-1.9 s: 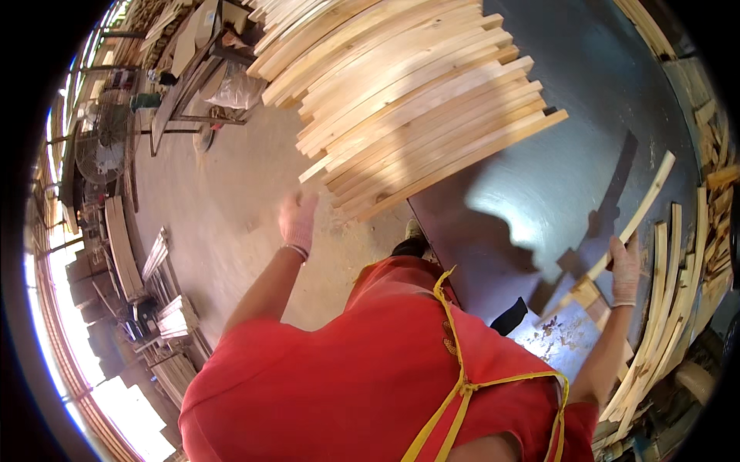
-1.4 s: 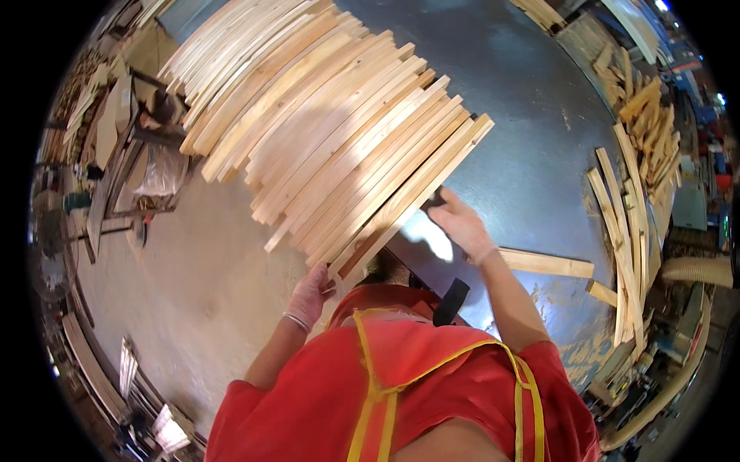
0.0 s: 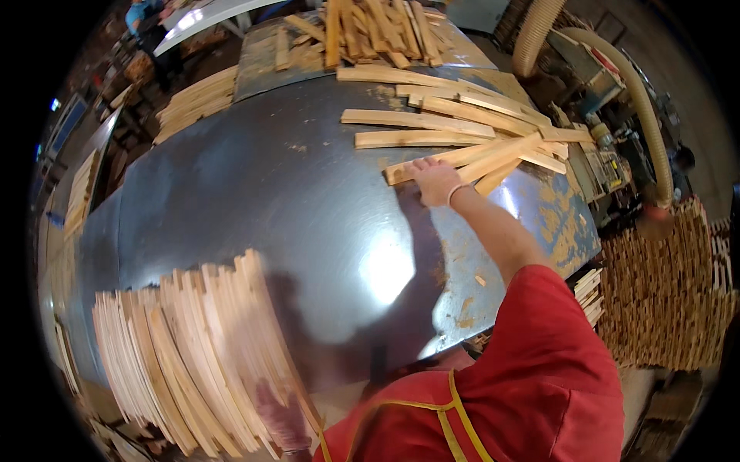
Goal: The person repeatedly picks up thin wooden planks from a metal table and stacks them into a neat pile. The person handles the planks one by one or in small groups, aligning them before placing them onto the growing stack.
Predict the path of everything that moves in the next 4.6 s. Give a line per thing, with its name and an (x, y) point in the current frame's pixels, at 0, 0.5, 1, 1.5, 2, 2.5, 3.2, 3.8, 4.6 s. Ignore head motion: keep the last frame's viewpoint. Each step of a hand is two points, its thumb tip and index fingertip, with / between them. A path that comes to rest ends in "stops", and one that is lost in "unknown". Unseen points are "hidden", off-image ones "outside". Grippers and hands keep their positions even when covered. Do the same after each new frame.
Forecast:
pair of wooden planks: (451, 161) (463, 205) (352, 280) (283, 361) hidden hidden hidden hidden hidden
thin wooden plank: hidden (540, 135) (478, 153) (298, 346) hidden hidden hidden hidden hidden
bundle of wooden planks: (243, 341) (243, 341) (243, 341) (273, 355) (311, 317) (298, 317) (286, 328) (287, 337) (279, 342)
left hand: (289, 398)/(259, 383) (386, 314)/(380, 280) (366, 372)/(333, 360) (309, 411)/(285, 412) (330, 419)/(322, 410) (279, 333)/(261, 335) (241, 369)/(217, 349) (260, 403)/(257, 396) (278, 401)/(254, 379)
right hand: (416, 197)/(409, 165) (412, 262)/(396, 245) (463, 164)/(462, 154) (301, 306)/(311, 306) (312, 278)/(318, 265) (301, 292)/(315, 276) (320, 310)/(316, 270) (335, 341)/(340, 311) (318, 353)/(323, 315)

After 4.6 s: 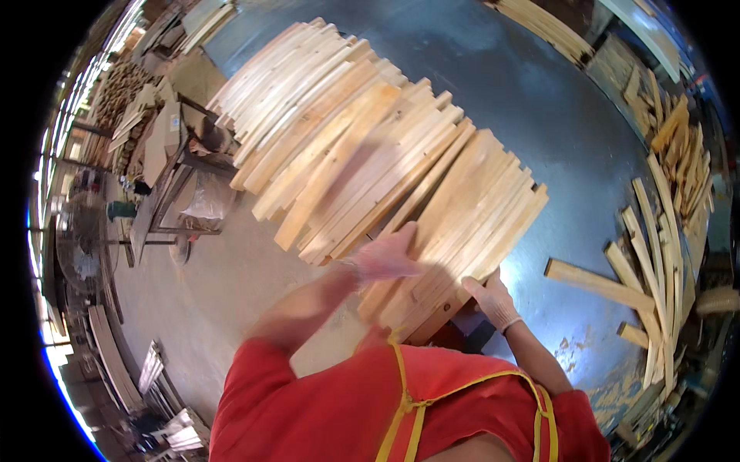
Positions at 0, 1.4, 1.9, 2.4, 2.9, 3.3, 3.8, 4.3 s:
bundle of wooden planks: (462, 237) (364, 121) (364, 121) (364, 121) (364, 121) hidden hidden hidden
thin wooden plank: hidden (610, 283) (578, 255) (515, 187) (487, 180) (461, 140) (461, 142) hidden
pair of wooden planks: hidden (649, 215) (649, 215) (616, 157) (494, 187) (459, 149) (460, 153) hidden
thin wooden plank: hidden hidden hidden (594, 320) (594, 320) (596, 319) (496, 270) (489, 217)
pair of wooden planks: hidden hidden hidden hidden (634, 292) (634, 292) (628, 282) (576, 308)
left hand: (409, 267)/(405, 227) (311, 151)/(307, 124) (479, 250)/(500, 216) (425, 224)/(425, 208) (434, 205)/(437, 184) (471, 155)/(478, 130) (492, 278)/(510, 249) (492, 277)/(498, 249)
right hand: (469, 278)/(493, 261) (474, 192)/(483, 179) (558, 229)/(563, 209) (585, 195)/(601, 173) (414, 228)/(427, 227) (562, 286)/(573, 280) (617, 275)/(632, 261) (562, 306)/(569, 285)

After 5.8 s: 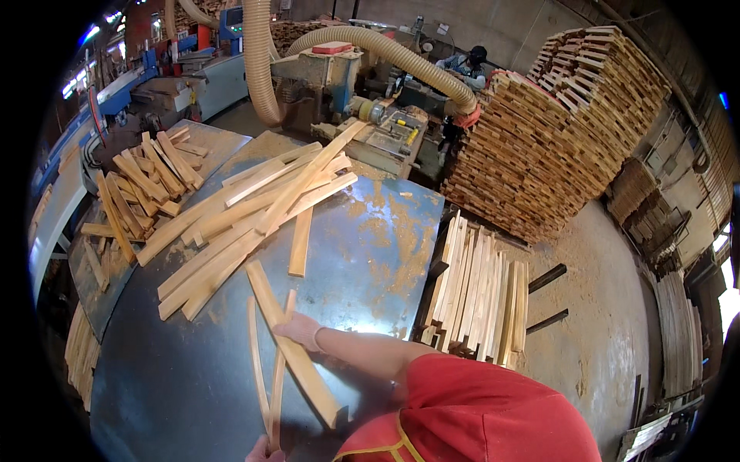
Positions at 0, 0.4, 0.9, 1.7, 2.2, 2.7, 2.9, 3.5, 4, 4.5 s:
pair of wooden planks: (268, 370) (267, 400) (237, 432) outside outside outside hidden hidden hidden hidden
thin wooden plank: (295, 344) (301, 380) (270, 391) (270, 387) (238, 433) outside outside hidden hidden hidden
pair of wooden planks: (231, 260) (231, 260) (231, 260) (247, 244) (218, 334) outside outside outside stops
thin wooden plank: hidden hidden hidden hidden (223, 313) (223, 313) (223, 313) (224, 405) (228, 414) outside
thin wooden plank: hidden hidden hidden hidden hidden hidden hidden (198, 281) (209, 309) (308, 374)
curved wooden plank: hidden hidden hidden hidden hidden hidden hidden (269, 209) (257, 281) (232, 396)
left hand: (280, 450)/(276, 444) outside outside (307, 459)/(270, 456) (290, 459)/(278, 455) outside outside (280, 446)/(244, 450) (270, 437)/(241, 436) outside
right hand: (272, 329)/(274, 325) (280, 363)/(280, 345) outside (265, 243)/(240, 217) (241, 351)/(229, 330) outside outside (257, 399)/(246, 380) (251, 323)/(234, 290) (324, 376)/(295, 362)

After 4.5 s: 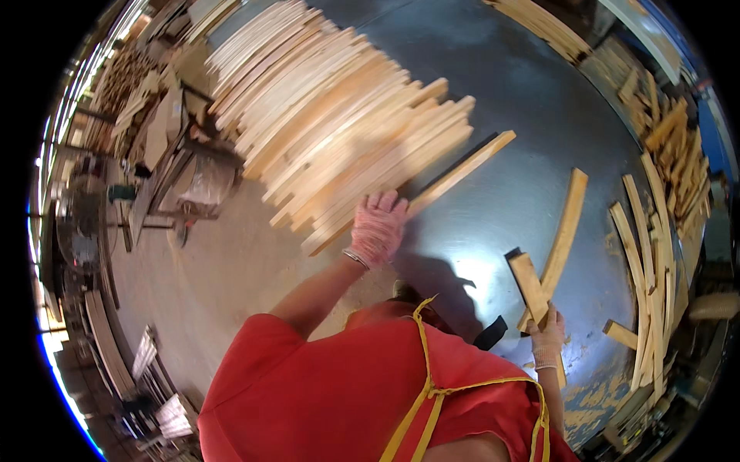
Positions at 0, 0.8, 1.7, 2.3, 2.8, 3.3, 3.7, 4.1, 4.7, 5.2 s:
thin wooden plank: (434, 192) (397, 195) (397, 195) hidden hidden hidden hidden hidden hidden hidden
thin wooden plank: (538, 306) (415, 201) (402, 196) (408, 194) (408, 194) (408, 194) (408, 194) hidden hidden hidden
curved wooden plank: (562, 243) (562, 243) (562, 243) (562, 243) (621, 232) (596, 174) stops
thin wooden plank: hidden (307, 126) (317, 108) (406, 144) (321, 114) (295, 130) stops
thin wooden plank: hidden hidden hidden hidden (610, 308) (581, 305) (508, 217) (428, 193) (418, 196) (418, 196)
thin wooden plank: hidden hidden hidden hidden (643, 298) (623, 267) (575, 261) (438, 200) (420, 205) (420, 205)
thin wooden plank: hidden hidden hidden hidden hidden (629, 335) (629, 335) (629, 335) (620, 335) (550, 300)
thin wooden plank: hidden hidden hidden hidden hidden hidden hidden hidden (659, 347) (630, 306)
left hand: (402, 227)/(403, 204) (291, 219)/(300, 224) (279, 159)/(274, 142) (383, 169)/(382, 157) (293, 141)/(292, 122) (502, 304)/(526, 276) (445, 266)/(451, 244) (393, 269)/(400, 236) (441, 279)/(461, 248) (478, 293)/(498, 263)
right hand: (531, 320)/(552, 299) (496, 201)/(514, 196) (457, 158)/(460, 155) (437, 195)/(444, 187) (561, 293)/(568, 272) (608, 280)/(616, 264) (558, 274)/(557, 263) (405, 247)/(413, 240) (587, 322)/(591, 316) (618, 309)/(627, 289)

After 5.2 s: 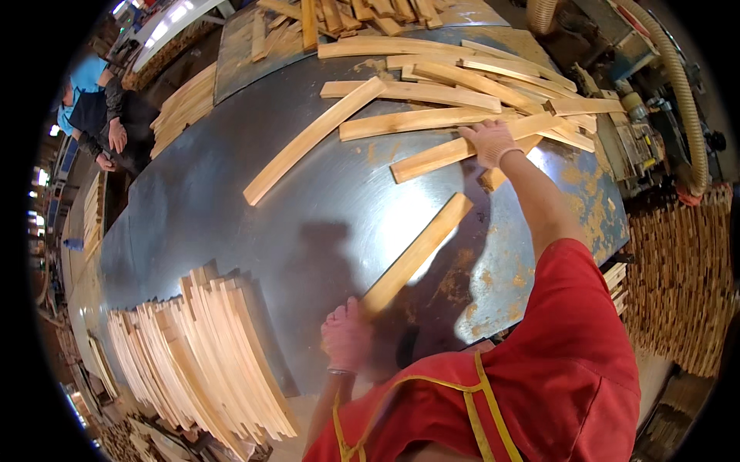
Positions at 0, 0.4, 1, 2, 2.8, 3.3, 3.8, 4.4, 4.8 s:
thin wooden plank: (410, 260) (330, 294) (272, 370) (272, 370) (272, 370) hidden hidden hidden hidden
thin wooden plank: (472, 146) (387, 248) (279, 368) (279, 368) (279, 368) hidden hidden hidden hidden
thin wooden plank: hidden (551, 114) (551, 114) (418, 228) (291, 373) (271, 363) (272, 369) (272, 369) hidden
thin wooden plank: hidden hidden hidden (506, 133) (310, 350) (282, 357) (282, 366) (282, 366) hidden
thin wooden plank: hidden hidden hidden hidden hidden (477, 138) (416, 213) (261, 294) (235, 348)
thin wooden plank: hidden hidden hidden hidden hidden hidden (550, 102) (420, 209) (276, 333)
left hand: (370, 332)/(350, 301) (355, 358)/(346, 345) (331, 397)/(301, 387) (389, 287)/(375, 255) (336, 399)/(325, 387) (303, 384)/(280, 372) (375, 314)/(351, 284) (311, 343)/(292, 333) (272, 358)/(268, 347)
right hand: (473, 157)/(455, 135) (378, 230)/(391, 222) (290, 332)/(290, 316) (504, 140)/(494, 121) (305, 356)/(315, 326) (375, 206)/(368, 179) (437, 163)/(424, 147) (408, 204)/(399, 163) (284, 323)/(293, 315)

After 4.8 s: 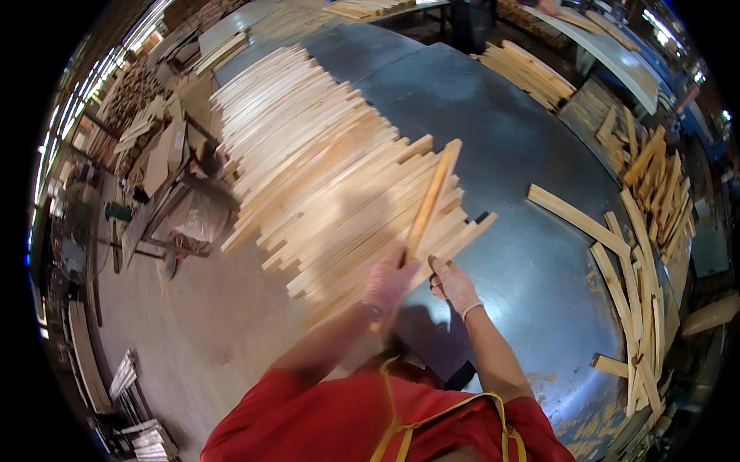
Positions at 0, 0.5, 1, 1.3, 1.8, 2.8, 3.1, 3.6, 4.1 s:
thin wooden plank: (421, 225) (355, 252) (346, 229) (330, 225) stops
thin wooden plank: (439, 260) (426, 270) (426, 270) (426, 270) (426, 270) hidden hidden hidden hidden
thin wooden plank: hidden (616, 365) (616, 365) (638, 332) (608, 335) (447, 298) (480, 290) (486, 265) hidden
thin wooden plank: hidden hidden hidden (657, 374) (633, 351) (454, 284) (454, 285) (464, 272) (416, 248)
thin wooden plank: hidden hidden hidden hidden hidden hidden (650, 354) (611, 293) (455, 300)
left hand: (421, 266)/(417, 254) (376, 269)/(380, 258) (344, 247)/(343, 221) (436, 323)/(457, 296) (501, 338)/(515, 311) (413, 326)/(410, 294) (401, 317)/(410, 289) (399, 314)/(413, 293) (376, 282)/(389, 250)
right hand: (445, 262)/(445, 265) (442, 311)/(451, 269) (523, 310)/(538, 292) (573, 313)/(577, 299) (625, 357)/(633, 343) (433, 290)/(453, 275) (562, 306)/(577, 291) (613, 327)/(623, 308) (458, 291)/(464, 294)

